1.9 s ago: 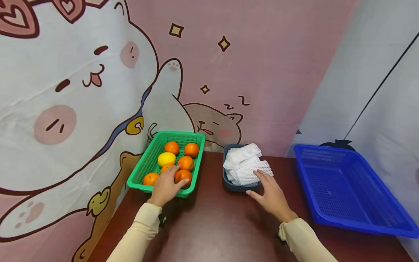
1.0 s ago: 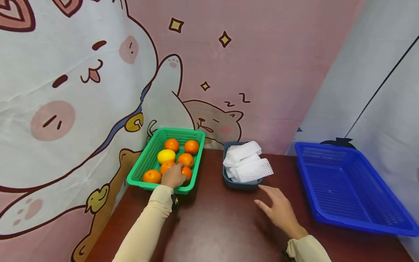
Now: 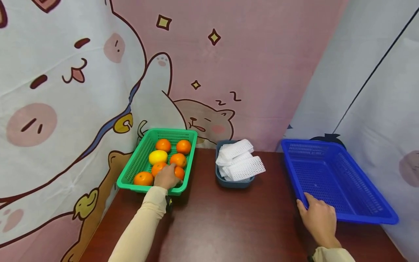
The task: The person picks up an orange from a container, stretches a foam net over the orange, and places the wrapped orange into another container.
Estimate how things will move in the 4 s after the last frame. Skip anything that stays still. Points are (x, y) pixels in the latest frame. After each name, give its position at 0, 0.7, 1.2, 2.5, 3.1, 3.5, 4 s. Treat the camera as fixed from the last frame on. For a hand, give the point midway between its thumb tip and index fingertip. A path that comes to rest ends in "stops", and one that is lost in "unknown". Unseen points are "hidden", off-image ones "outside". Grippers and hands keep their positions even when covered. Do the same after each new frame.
orange: (177, 173) (175, 165) (197, 169) (223, 204) (220, 204) stops
left hand: (184, 173) (181, 163) (203, 167) (229, 204) (224, 203) (223, 202) (200, 189)

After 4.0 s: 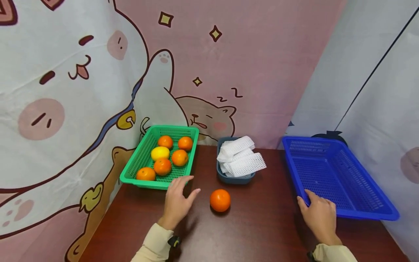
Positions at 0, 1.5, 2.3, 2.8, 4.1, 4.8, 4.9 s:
white foam net: (247, 165) (246, 165) (244, 164) (239, 172) (237, 186) (240, 193) (241, 193)
left hand: (201, 184) (185, 185) (186, 185) (186, 184) (237, 184) (243, 190) (242, 190)
right hand: (308, 195) (265, 163) (264, 163) (261, 169) (247, 188) (242, 196) (242, 196)

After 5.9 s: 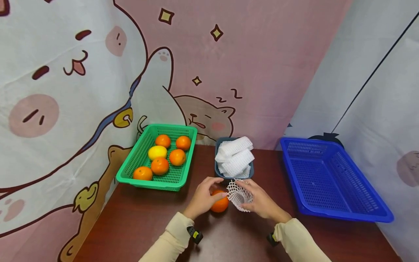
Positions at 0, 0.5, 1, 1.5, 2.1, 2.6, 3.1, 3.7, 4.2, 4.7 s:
orange: (219, 202) (219, 199) (218, 189) (233, 194) (230, 197) (230, 196) (229, 196) (228, 194) (225, 187) (225, 184)
white foam net: (240, 196) (242, 195) (241, 194) (246, 196) (242, 195) (241, 194) (237, 191) (231, 188) (228, 184) (227, 183)
left hand: (230, 189) (224, 201) (223, 189) (237, 193) (236, 195) (239, 194) (237, 195) (232, 190) (230, 187) (225, 185)
right hand: (242, 195) (244, 194) (243, 194) (241, 193) (244, 192) (248, 186) (242, 191) (241, 192) (231, 197) (246, 188)

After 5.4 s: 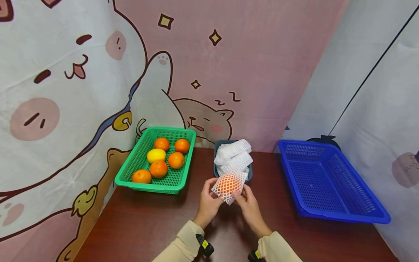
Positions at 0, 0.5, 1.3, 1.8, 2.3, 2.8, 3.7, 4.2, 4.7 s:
orange: (229, 186) (231, 186) (230, 186) (231, 186) (234, 188) (237, 189) (242, 189) (268, 174) (306, 171)
white foam net: (230, 186) (231, 186) (230, 186) (231, 186) (234, 188) (237, 189) (242, 189) (268, 174) (305, 171)
left hand: (227, 188) (228, 187) (226, 184) (228, 187) (228, 190) (217, 190) stops
right hand: (240, 187) (242, 187) (240, 187) (241, 187) (243, 186) (248, 188) (254, 187) (280, 174) (316, 171)

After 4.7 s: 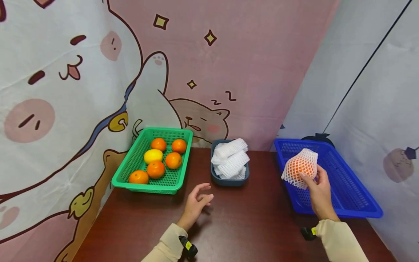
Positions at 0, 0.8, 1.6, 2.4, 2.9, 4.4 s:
orange: (301, 169) (307, 189) (305, 191) stops
white foam net: (301, 169) (307, 187) (303, 189) (307, 193) stops
left hand: (216, 191) (216, 192) (214, 191) (208, 190) (194, 180) (165, 167)
right hand: (311, 169) (316, 185) (310, 188) (275, 159) (249, 176) (257, 188)

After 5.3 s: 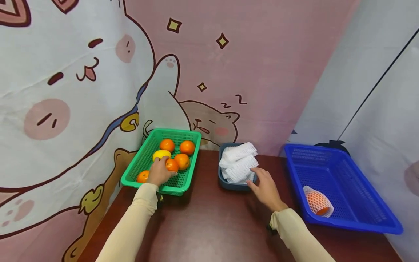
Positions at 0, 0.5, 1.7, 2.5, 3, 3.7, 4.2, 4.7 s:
orange: (170, 167) (176, 165) (217, 208) (222, 211) stops
white foam net: (242, 168) (237, 168) (242, 157) (244, 158) (247, 164) (243, 171) (241, 175) (237, 180)
left hand: (177, 165) (184, 163) (226, 207) (231, 210) (232, 210) (232, 208) (232, 203) (236, 188)
right hand: (254, 176) (243, 166) (240, 166) (249, 164) (256, 166) (258, 181) (256, 185) (249, 188)

